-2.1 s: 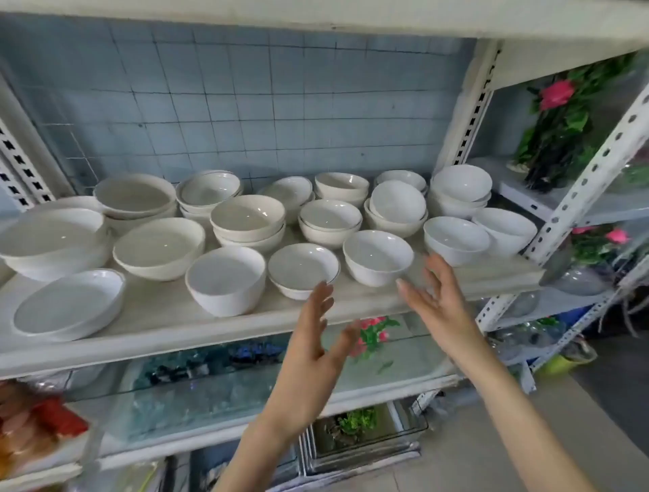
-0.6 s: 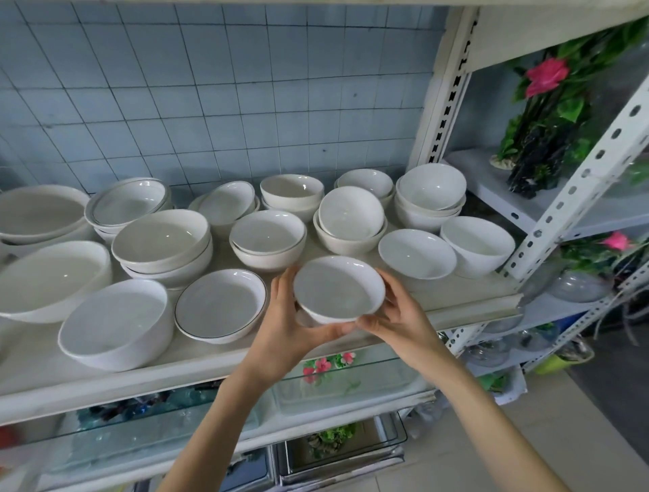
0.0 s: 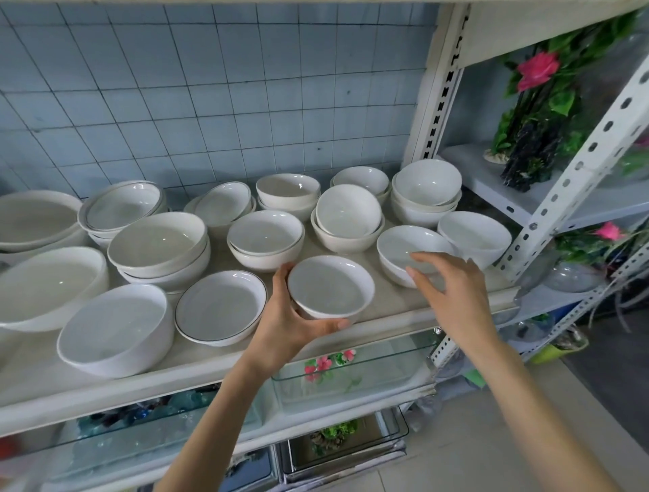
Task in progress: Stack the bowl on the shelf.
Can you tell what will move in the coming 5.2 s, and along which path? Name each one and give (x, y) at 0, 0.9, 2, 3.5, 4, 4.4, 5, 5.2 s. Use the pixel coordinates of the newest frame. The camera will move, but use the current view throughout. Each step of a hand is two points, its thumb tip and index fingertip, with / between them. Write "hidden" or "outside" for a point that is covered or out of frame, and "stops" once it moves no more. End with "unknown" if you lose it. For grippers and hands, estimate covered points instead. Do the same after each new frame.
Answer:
white bowl: (331, 290) (330, 291) (325, 310) (355, 297) (361, 295) stops
white bowl: (414, 255) (410, 260) (332, 276) (358, 265) (361, 263) stops
white bowl: (426, 185) (426, 185) (426, 185) (426, 185) (426, 185) (425, 186) (424, 181) (427, 164)
left hand: (350, 327)/(303, 263) (343, 323)/(309, 268) (345, 322)/(317, 264) (367, 299)/(338, 247) (369, 299)/(338, 243) (370, 300)/(339, 243) (368, 292)/(337, 240) (368, 290)/(338, 241)
right hand: (409, 271)/(411, 260) (425, 259)/(420, 254) (350, 294)/(344, 296) (417, 229)/(416, 209) (429, 214)/(430, 209) (429, 213)/(445, 208) (434, 178)/(431, 180) (440, 159)/(435, 156)

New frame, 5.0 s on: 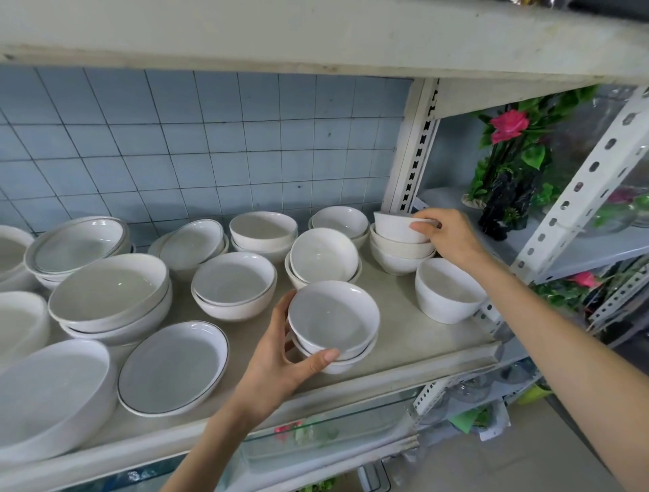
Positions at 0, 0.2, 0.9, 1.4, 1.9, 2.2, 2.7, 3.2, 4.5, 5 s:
white bowl: (334, 357) (334, 357) (337, 356) (338, 357) (339, 354) (339, 353) (340, 346) stops
white bowl: (334, 320) (334, 318) (336, 332) (335, 344) (337, 340) (337, 339) (340, 331) stops
white bowl: (402, 226) (403, 211) (333, 290) (330, 307) (335, 307) stops
shallow dark-rimmed bowl: (173, 369) (173, 369) (173, 369) (173, 369) (173, 369) (173, 369) (173, 369) (173, 369) (173, 373) (156, 384)
left hand: (337, 355)/(307, 292) (337, 353)/(308, 293) (333, 355)/(308, 295) (334, 352)/(305, 292) (321, 339)/(301, 293) (321, 335)/(304, 293) (122, 445)/(91, 403) (90, 420)/outside outside outside
right hand: (412, 224)/(409, 225) (416, 207)/(411, 204) (359, 291)/(354, 294) (350, 320)/(348, 324) (338, 332)/(355, 270) (334, 337)/(353, 275) (230, 388)/(240, 336) (160, 417)/(163, 408) (156, 394)/(191, 335) (106, 446)/(166, 346)

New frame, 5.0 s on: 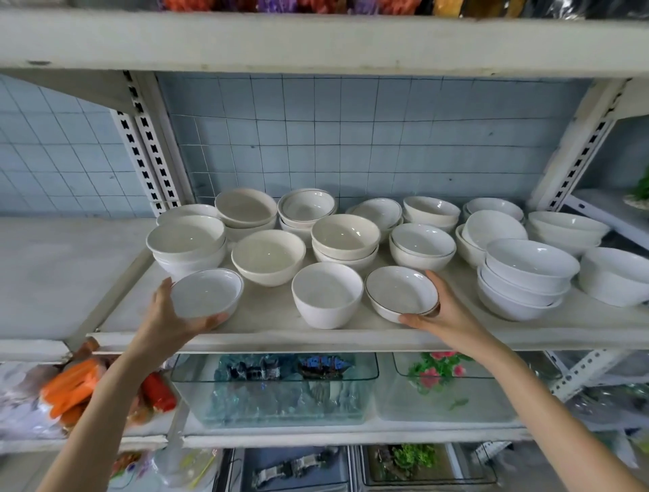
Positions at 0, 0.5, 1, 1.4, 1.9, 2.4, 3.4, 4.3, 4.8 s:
shallow dark-rimmed bowl: (402, 294) (401, 293) (407, 293) (423, 296) (431, 312) (421, 315) (418, 315) (412, 316) (412, 316)
shallow dark-rimmed bowl: (206, 295) (205, 292) (252, 268) (366, 257) (434, 276) (423, 286) stops
left hand: (228, 324)/(176, 280) (231, 313)/(179, 277) (281, 292)/(243, 249) (396, 289)/(353, 231) (466, 309)/(409, 252) (433, 317)/(401, 266) (423, 306)/(401, 272) (304, 263)/(284, 228) (291, 217)/(283, 190)
right hand: (394, 317)/(407, 271) (402, 324)/(406, 273) (422, 318)/(436, 305) (447, 313)/(444, 275) (456, 294)/(449, 262) (437, 311)/(442, 274) (436, 317)/(444, 272) (393, 260)/(406, 221) (336, 207)/(345, 180)

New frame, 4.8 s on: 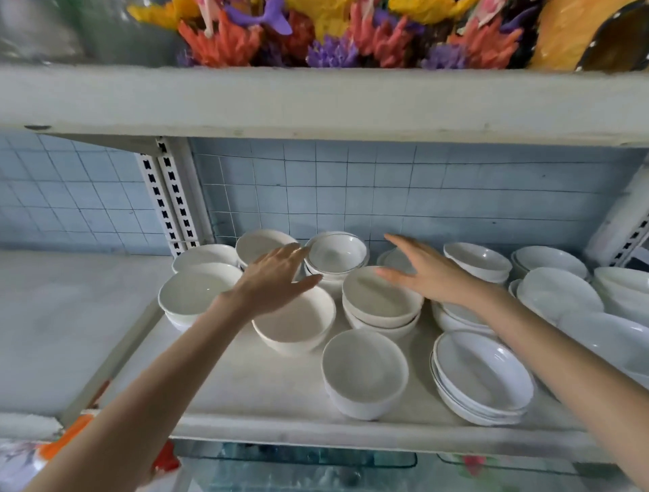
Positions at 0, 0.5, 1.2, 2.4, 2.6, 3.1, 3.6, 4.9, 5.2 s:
shallow dark-rimmed bowl: (483, 372) (483, 372) (483, 372) (483, 372) (483, 372) (483, 372) (483, 372) (483, 372) (480, 391)
shallow dark-rimmed bowl: (336, 253) (336, 253) (338, 253) (347, 217) (350, 218) (392, 255) (488, 313) (499, 367) (496, 366)
left hand: (322, 274)/(312, 241) (336, 261)/(329, 243) (312, 253)/(316, 232) (318, 221)/(322, 199) (316, 223)/(321, 207) (356, 249)/(362, 239) (435, 303)/(458, 292) (480, 377)/(459, 338) (510, 427)/(456, 339)
right hand: (376, 269)/(383, 231) (354, 258)/(362, 250) (361, 240)/(364, 243) (370, 203)/(368, 199) (357, 233)/(366, 196) (401, 295)/(413, 232) (512, 355)/(512, 287) (519, 411)/(519, 343) (536, 415)/(516, 345)

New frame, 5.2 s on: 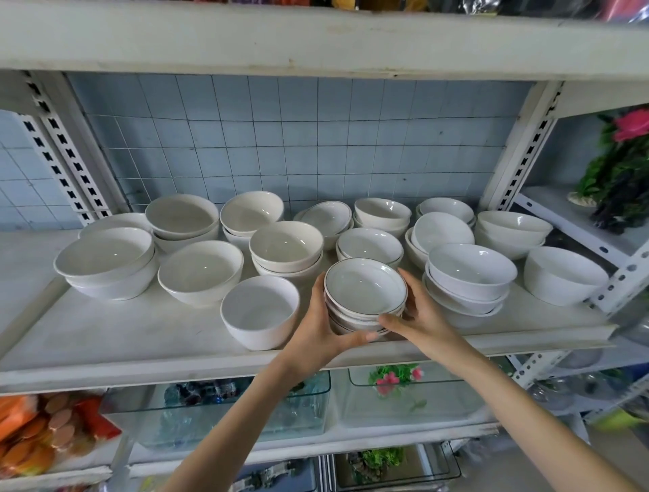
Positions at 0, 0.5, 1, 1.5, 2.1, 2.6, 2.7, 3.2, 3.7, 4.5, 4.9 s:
shallow dark-rimmed bowl: (361, 327) (363, 325) (370, 307) (272, 312) (106, 355) (116, 346) stops
shallow dark-rimmed bowl: (363, 315) (365, 313) (370, 295) (269, 298) (96, 344) (110, 338) (108, 339) (113, 336) stops
shallow dark-rimmed bowl: (365, 289) (366, 288) (370, 268) (262, 263) (89, 310) (108, 306) (105, 307) (113, 303) stops
left hand: (377, 336)/(343, 274) (373, 341)/(339, 272) (388, 326)/(344, 251) (284, 335)/(232, 253) (59, 382)/(65, 296) (81, 361)/(79, 287) (79, 353)/(83, 285) (93, 338)/(98, 290) (18, 304)/(53, 272) (76, 276)/(78, 235) (87, 274)/(74, 229)
right hand: (379, 317)/(385, 272) (377, 343)/(379, 284) (383, 333)/(391, 251) (284, 331)/(290, 241) (77, 370)/(126, 280) (99, 359)/(132, 282) (99, 353)/(135, 283) (97, 340)/(139, 279) (137, 287)/(153, 262) (165, 237)/(164, 219) (179, 241)/(177, 244)

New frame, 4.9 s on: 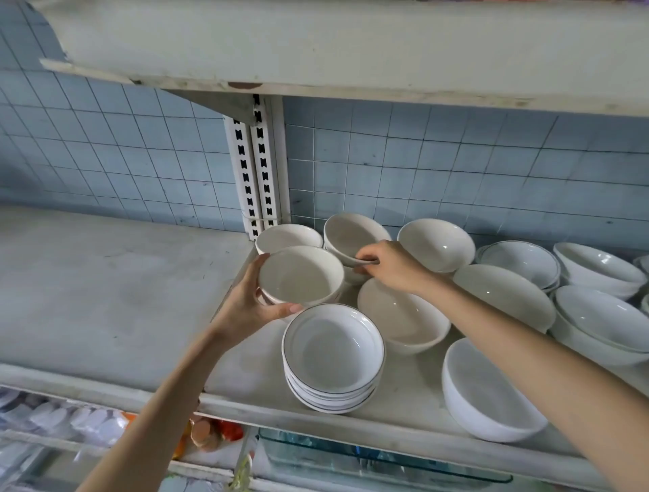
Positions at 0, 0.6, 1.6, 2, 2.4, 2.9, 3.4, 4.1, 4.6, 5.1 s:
cream bowl: (356, 238) (357, 244) (414, 300) (413, 310) (418, 312) (425, 317) (454, 352) stops
cream bowl: (300, 276) (300, 276) (300, 276) (300, 276) (301, 276) (301, 276) (300, 276) (379, 257) (410, 270) (410, 286)
left hand: (303, 307)/(281, 250) (302, 309)/(281, 256) (301, 309)/(297, 264) (289, 312)/(296, 291) (289, 312)/(292, 299) (296, 313)/(283, 292) (293, 312)/(281, 296) (372, 300)/(345, 276) (393, 306)/(380, 237) (396, 330)/(390, 275)
right hand: (358, 269)/(359, 273) (370, 242)/(369, 245) (431, 301)/(427, 299) (431, 318)/(423, 316) (430, 335)/(424, 335) (426, 338)/(423, 334) (418, 318)/(413, 306) (414, 313)/(417, 232) (434, 312)/(437, 246) (429, 327)/(433, 266)

